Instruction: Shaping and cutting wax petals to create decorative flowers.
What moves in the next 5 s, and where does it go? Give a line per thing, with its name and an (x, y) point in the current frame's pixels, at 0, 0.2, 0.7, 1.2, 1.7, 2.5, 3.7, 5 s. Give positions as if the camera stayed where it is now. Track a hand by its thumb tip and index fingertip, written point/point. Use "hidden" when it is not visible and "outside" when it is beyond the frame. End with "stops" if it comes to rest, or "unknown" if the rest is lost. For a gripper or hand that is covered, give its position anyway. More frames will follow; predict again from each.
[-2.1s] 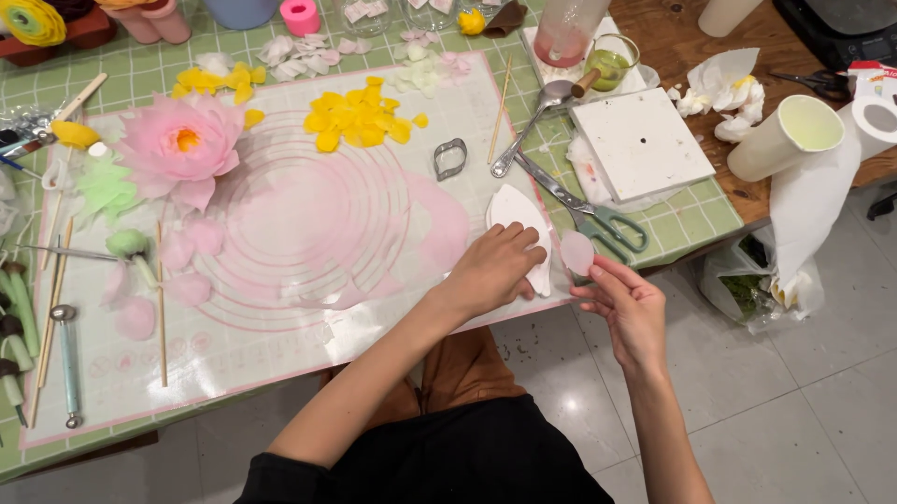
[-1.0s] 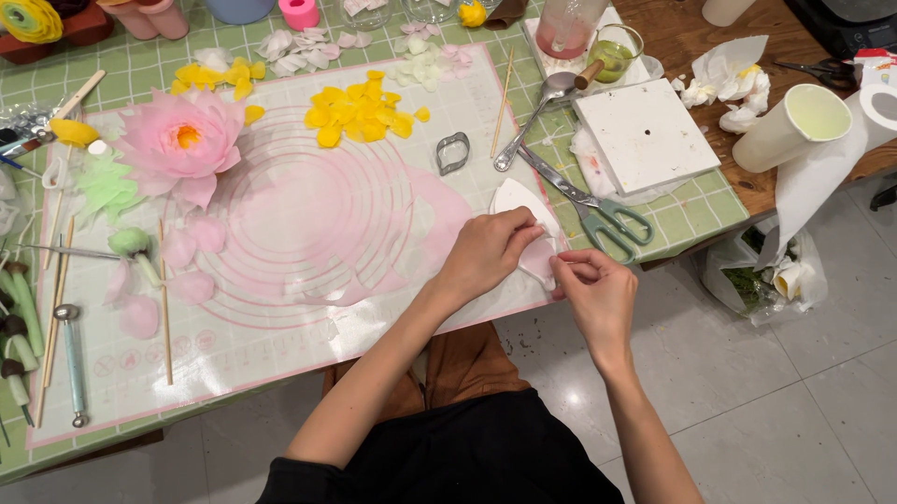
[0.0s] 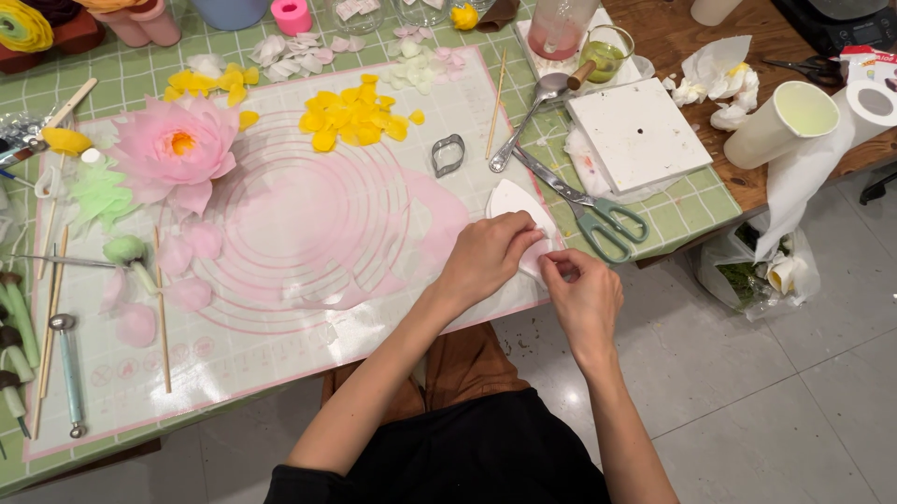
left hand: (537, 235)/(530, 236) (547, 247)/(538, 246) (544, 271)/(535, 264) (536, 275)/(537, 257) (541, 284)/(540, 260) (555, 279)/(544, 271) (538, 272)/(537, 250) (512, 255)/(516, 246)
right hand: (544, 258)/(552, 257) (547, 264)/(550, 256) (551, 271)/(555, 262) (557, 265)/(557, 254) (559, 272)/(559, 256) (566, 284)/(556, 249) (557, 256)/(550, 244) (558, 243)/(550, 230)

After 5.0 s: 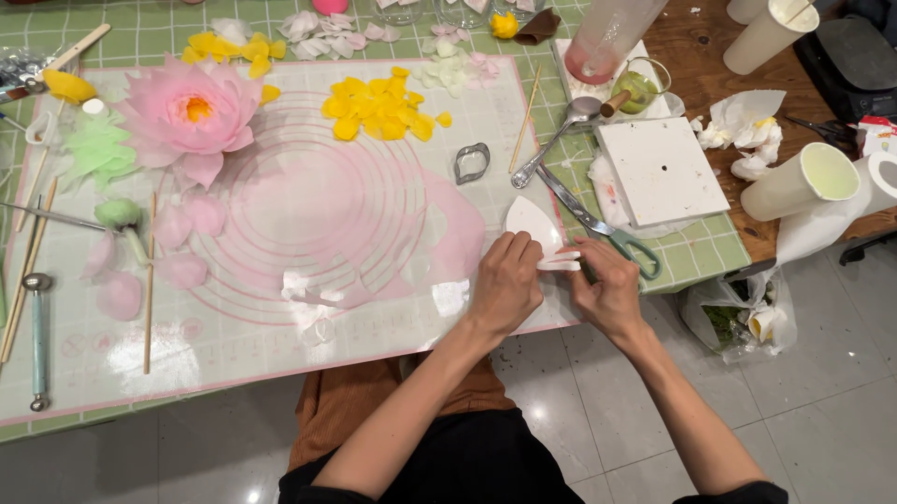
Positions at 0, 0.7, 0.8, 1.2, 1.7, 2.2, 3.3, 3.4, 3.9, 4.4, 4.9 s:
left hand: (526, 270)/(533, 262) (520, 276)/(530, 262) (518, 275)/(529, 261) (529, 274)/(530, 257) (524, 272)/(534, 251) (534, 264)/(534, 237) (515, 241)/(524, 237) (516, 244)/(527, 235) (514, 245)/(527, 235) (555, 274)/(553, 243) (542, 256)/(550, 250)
right hand: (572, 265)/(566, 252) (569, 273)/(556, 241) (574, 267)/(552, 246) (570, 264)/(553, 242) (572, 259)/(556, 241) (575, 254)/(555, 239) (558, 253)/(548, 229) (555, 254)/(546, 228) (560, 249)/(544, 230) (558, 251)/(546, 233) (555, 263)/(550, 231)

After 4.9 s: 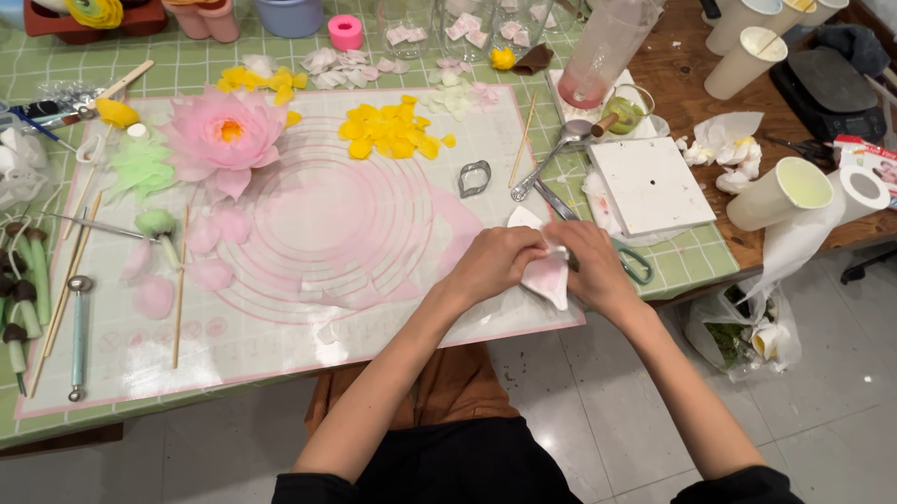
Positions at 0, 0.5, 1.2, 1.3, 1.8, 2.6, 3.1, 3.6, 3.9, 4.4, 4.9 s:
pink wax petal: (541, 273) (541, 273) (565, 275) (580, 284) (526, 286) (450, 306) (444, 298) (443, 299) (450, 299) (472, 302) (474, 292)
metal ball tool with light blue handle: (78, 337) (78, 337) (78, 337) (78, 337) (78, 337) (78, 337) (78, 337) (44, 350) (55, 323) (428, 319) (432, 297)
left hand: (540, 254)/(548, 249) (523, 220)/(521, 224) (513, 214)/(515, 218) (527, 229)/(527, 229) (508, 276)/(530, 250) (443, 291)/(427, 268) (213, 294)/(183, 291) (47, 345)/(19, 345) (80, 327)/(75, 327) (430, 322)/(416, 322) (432, 301)/(425, 310)
right hand: (554, 262)/(548, 232) (555, 291)/(566, 255) (556, 293)/(568, 258) (572, 297)/(586, 248) (524, 304)/(529, 247) (493, 240)/(415, 234) (484, 242)/(426, 236) (479, 243)/(427, 236) (496, 243)/(439, 234) (521, 245)/(453, 232) (540, 246)/(465, 227)

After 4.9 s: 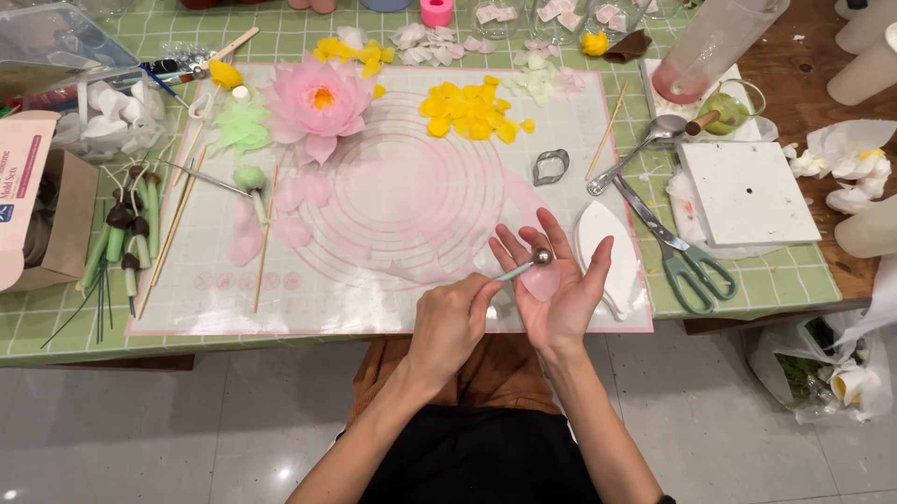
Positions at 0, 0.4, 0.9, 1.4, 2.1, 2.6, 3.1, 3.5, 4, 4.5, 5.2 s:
pink wax petal: (541, 280) (553, 274) (553, 278) (561, 281) (552, 287) (555, 284) (559, 284) (567, 286) (549, 289) (526, 299) (489, 294)
metal ball tool with light blue handle: (496, 280) (511, 293) (514, 284) (523, 298) (509, 287) (505, 289) (504, 304) (517, 320) (503, 312) (476, 308) (193, 273)
left hand: (497, 283)/(488, 292) (509, 301)/(500, 298) (513, 291)/(510, 284) (517, 307)/(520, 301) (509, 292)/(505, 287) (499, 296)/(501, 286) (503, 310)/(503, 291) (512, 329)/(513, 306) (498, 318)/(504, 317) (482, 311)/(476, 313) (209, 283)/(193, 266)
right hand: (618, 241)/(539, 213) (639, 236)/(546, 200) (646, 239)/(550, 198) (650, 235)/(555, 203) (628, 237)/(542, 215) (625, 231)/(543, 217) (613, 222)/(538, 216) (621, 220)/(551, 212) (601, 226)/(536, 214) (567, 233)/(498, 231) (528, 228)/(463, 220)

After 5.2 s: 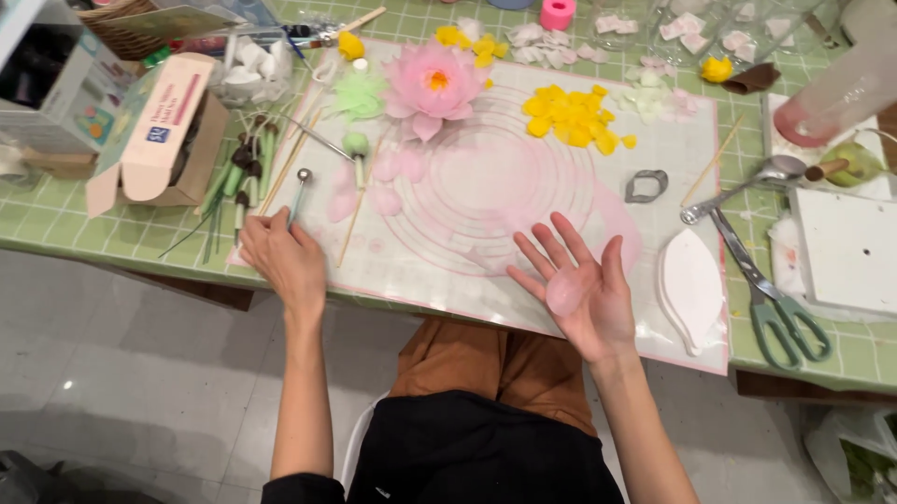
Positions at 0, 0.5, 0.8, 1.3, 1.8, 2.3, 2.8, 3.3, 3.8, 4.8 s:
pink wax petal: (565, 293) (558, 294) (543, 270) (552, 278) (550, 281) (546, 282) (563, 264) (459, 231) (312, 156) (315, 159)
left hand: (296, 228)/(286, 209) (559, 276)/(541, 273) (544, 251)/(528, 255) (537, 254)/(549, 249) (537, 257)/(544, 257) (539, 259)/(538, 257) (559, 266)/(551, 261) (477, 224)/(478, 219) (308, 149)/(298, 141) (331, 220)/(321, 222)
right hand: (622, 234)/(553, 215) (618, 236)/(546, 211) (551, 273)/(546, 248) (566, 275)/(547, 269) (562, 277)/(542, 270) (560, 282)/(549, 265) (582, 271)/(572, 258) (612, 276)/(595, 280) (663, 271)/(639, 288) (622, 275)/(615, 258)

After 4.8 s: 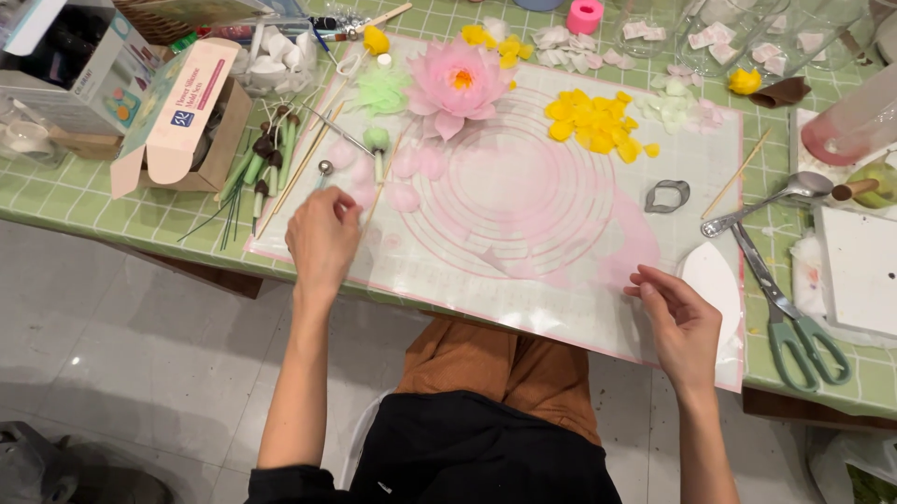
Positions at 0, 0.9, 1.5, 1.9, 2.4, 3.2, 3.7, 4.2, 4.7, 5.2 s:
metal petal-shaped cutter: (667, 196) (667, 196) (667, 196) (667, 196) (667, 196) (674, 194) (629, 260) (631, 262) (636, 258) (642, 254)
thin pink wax sheet: (631, 252) (631, 252) (631, 252) (649, 246) (659, 240) (705, 232) stops
left hand: (360, 213)/(349, 214) (573, 294)/(580, 278) (574, 293)/(574, 278) (604, 273)/(605, 272) (610, 254)/(610, 250) (673, 212)/(690, 170) (633, 280)/(637, 228) (630, 284)/(641, 232) (627, 274)/(712, 242) (637, 242)/(637, 234)
right hand: (649, 286)/(642, 268) (718, 300)/(712, 280) (691, 302)/(683, 285) (635, 297)/(643, 273) (690, 283)/(664, 269) (648, 306)/(640, 296) (675, 302)/(664, 287) (676, 290)/(664, 275) (685, 278)/(668, 265) (649, 286)/(636, 278)

